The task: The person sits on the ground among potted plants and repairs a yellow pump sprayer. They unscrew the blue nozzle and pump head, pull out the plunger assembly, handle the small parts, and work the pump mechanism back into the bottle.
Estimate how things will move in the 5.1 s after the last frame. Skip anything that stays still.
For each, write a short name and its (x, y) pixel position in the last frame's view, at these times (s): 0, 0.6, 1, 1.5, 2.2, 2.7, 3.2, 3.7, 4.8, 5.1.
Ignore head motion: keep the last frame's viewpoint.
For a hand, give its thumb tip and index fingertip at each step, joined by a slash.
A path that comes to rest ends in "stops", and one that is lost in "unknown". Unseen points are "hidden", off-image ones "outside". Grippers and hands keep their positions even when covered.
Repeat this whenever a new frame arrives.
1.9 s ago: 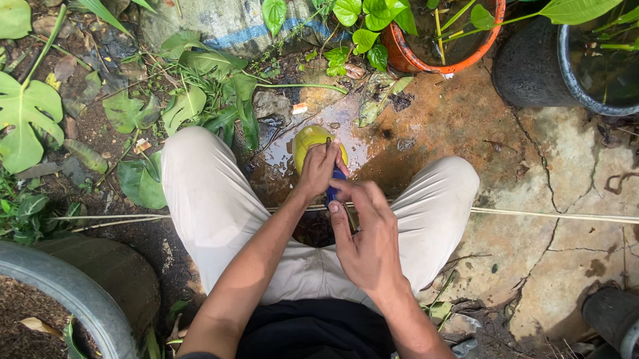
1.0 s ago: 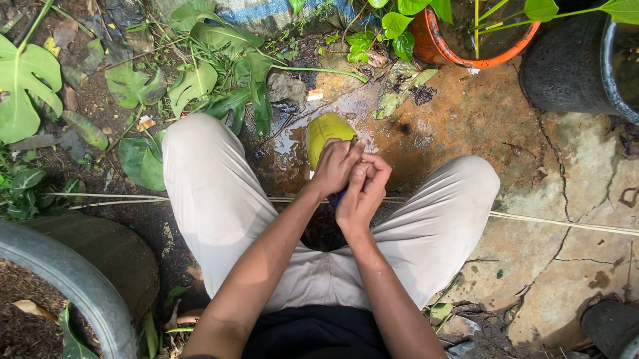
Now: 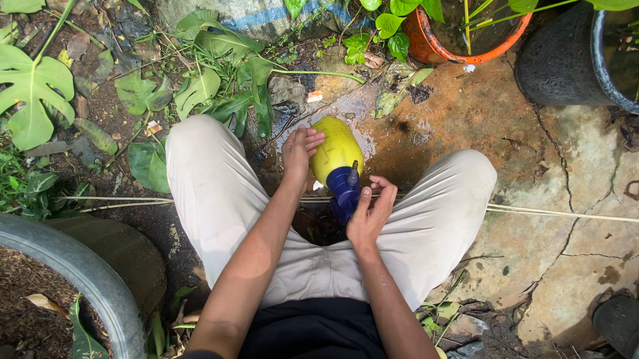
yellow pump sprayer with blue head: (338, 165) (340, 158) (340, 160) (341, 155) (340, 143) (333, 142) (339, 135) (340, 137) (335, 138) (341, 137)
left hand: (303, 116)/(318, 124) (343, 187)/(350, 138) (349, 125)/(359, 118) (360, 111)/(360, 108) (351, 96)/(344, 96) (352, 90)/(363, 94) (359, 79)/(365, 97) (351, 83)/(357, 104) (355, 87)/(359, 111) (356, 83)/(356, 113)
right hand: (367, 189)/(371, 180) (359, 165)/(355, 160) (364, 152)/(350, 149) (379, 149)/(348, 136) (348, 149)/(352, 139) (348, 147)/(329, 139) (340, 141)/(360, 115) (351, 144)/(362, 110) (332, 79)/(327, 44) (345, 50)/outside

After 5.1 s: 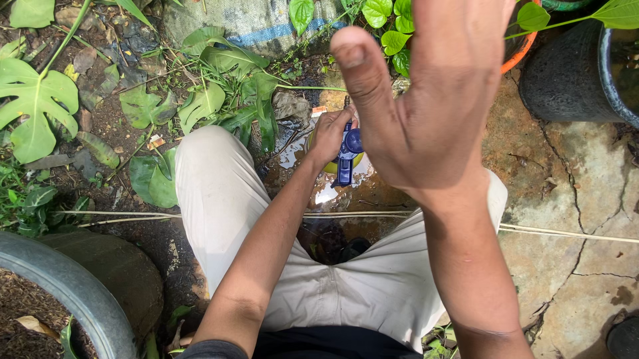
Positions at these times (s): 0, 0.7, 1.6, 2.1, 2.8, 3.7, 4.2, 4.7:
yellow pump sprayer with blue head: (346, 152) (341, 168) hidden hidden (345, 151) (347, 158) (346, 166) (349, 174)
left hand: (361, 98)/(361, 128) (372, 111)/(363, 78) (344, 103)/(357, 96) (355, 115)/(356, 102) (362, 96)/(362, 124) (364, 123)/(361, 144) (348, 139)/(351, 132) (360, 141)/(346, 144)
right hand: (358, 67)/(393, 9) (302, 78)/(336, 23) (305, 101)/(325, 70) (305, 118)/(325, 86) (367, 147)/(382, 135) (346, 187)/(336, 184) (345, 205)/(336, 193) (339, 209)/(338, 201)

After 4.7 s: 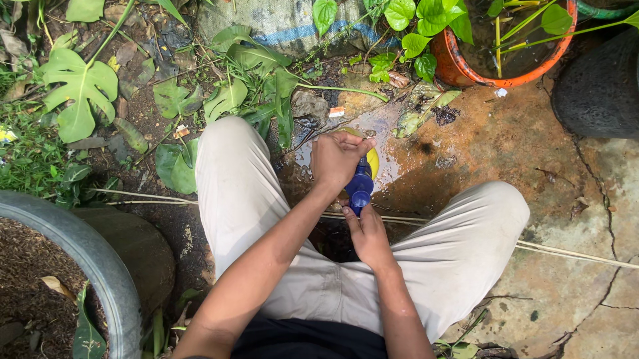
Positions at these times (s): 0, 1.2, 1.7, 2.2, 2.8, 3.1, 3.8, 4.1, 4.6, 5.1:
left hand: (373, 142)/(359, 145) (373, 147)/(362, 150) (371, 140)/(377, 147) (373, 141)/(361, 140) (361, 128)/(367, 141) (361, 134)/(371, 130) (364, 149)/(363, 121) (365, 148)/(368, 117) (364, 143)/(370, 118) (373, 151)/(369, 120)
right hand: (347, 209)/(348, 201) (345, 211)/(350, 202) (345, 210)/(343, 205) (347, 207)/(352, 197) (344, 211)/(344, 206) (347, 208)/(347, 201) (348, 208)/(347, 200) (349, 207)/(345, 201) (350, 206)/(348, 199) (357, 200)/(347, 190)

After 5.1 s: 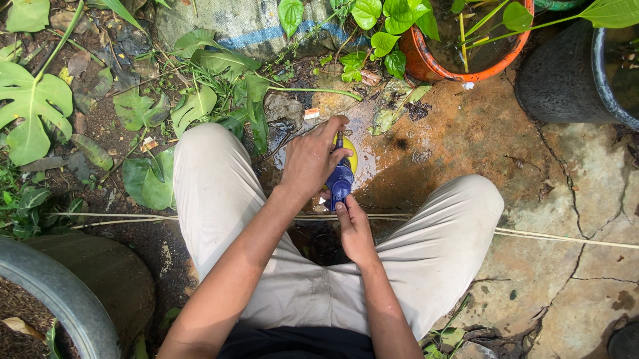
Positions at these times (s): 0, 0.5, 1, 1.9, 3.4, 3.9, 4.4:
yellow pump sprayer with blue head: (340, 172) (331, 154) (341, 170) (341, 164) stops
left hand: (351, 152)/(344, 122) (339, 151)/(334, 128) (349, 147)/(329, 135) (349, 147)/(334, 141) (349, 143)/(335, 137) (351, 141)/(329, 124) (345, 137)/(336, 128)
right hand: (339, 202)/(328, 193) (325, 166)/(340, 166) (336, 196)/(351, 211) (343, 175)/(365, 129) (357, 153)/(361, 145) (356, 152)/(360, 141) (357, 148)/(355, 140)

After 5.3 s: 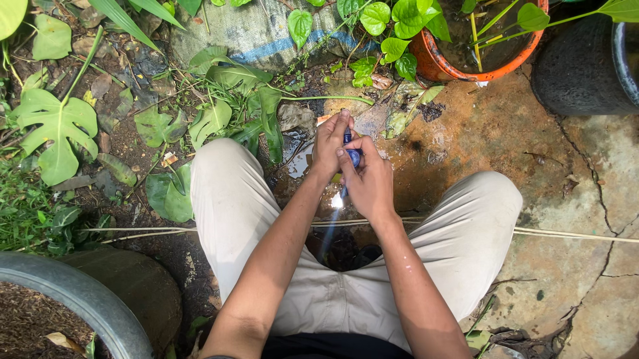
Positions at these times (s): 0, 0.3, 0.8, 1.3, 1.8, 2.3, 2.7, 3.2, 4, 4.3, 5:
yellow pump sprayer with blue head: (349, 158) (352, 164) (349, 183) (351, 182) (347, 177) (336, 166) (346, 161) (321, 159) (346, 170) (346, 173) (349, 169)
left hand: (347, 102)/(356, 122) (351, 103)/(359, 124) (363, 121)/(365, 105) (368, 122)/(362, 95) (367, 113)/(369, 102) (354, 100)/(360, 122) (354, 105)/(368, 107) (347, 113)/(364, 97) (367, 137)/(369, 158) (364, 137)/(367, 158) (353, 149)/(365, 166)
right hand: (343, 155)/(348, 158) (358, 138)/(360, 153) (296, 103)/(323, 77) (315, 110)/(330, 88) (330, 113)/(341, 90) (344, 132)/(338, 140) (332, 101)/(333, 84) (310, 137)/(333, 95) (381, 188)/(368, 181) (409, 239)/(392, 226) (380, 169)/(394, 144)

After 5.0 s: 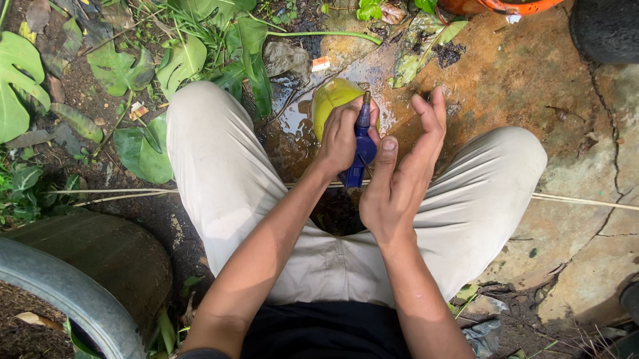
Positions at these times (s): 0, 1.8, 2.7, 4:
yellow pump sprayer with blue head: (349, 128) (352, 136) (344, 113) (350, 141)
left hand: (356, 104)/(368, 124) (364, 40)/(370, 71) (389, 21)/(389, 59) (373, 44)/(386, 59)
right hand: (393, 133)/(412, 100) (321, 41)/outside (381, 67)/(365, 68) (335, 56)/(351, 21)

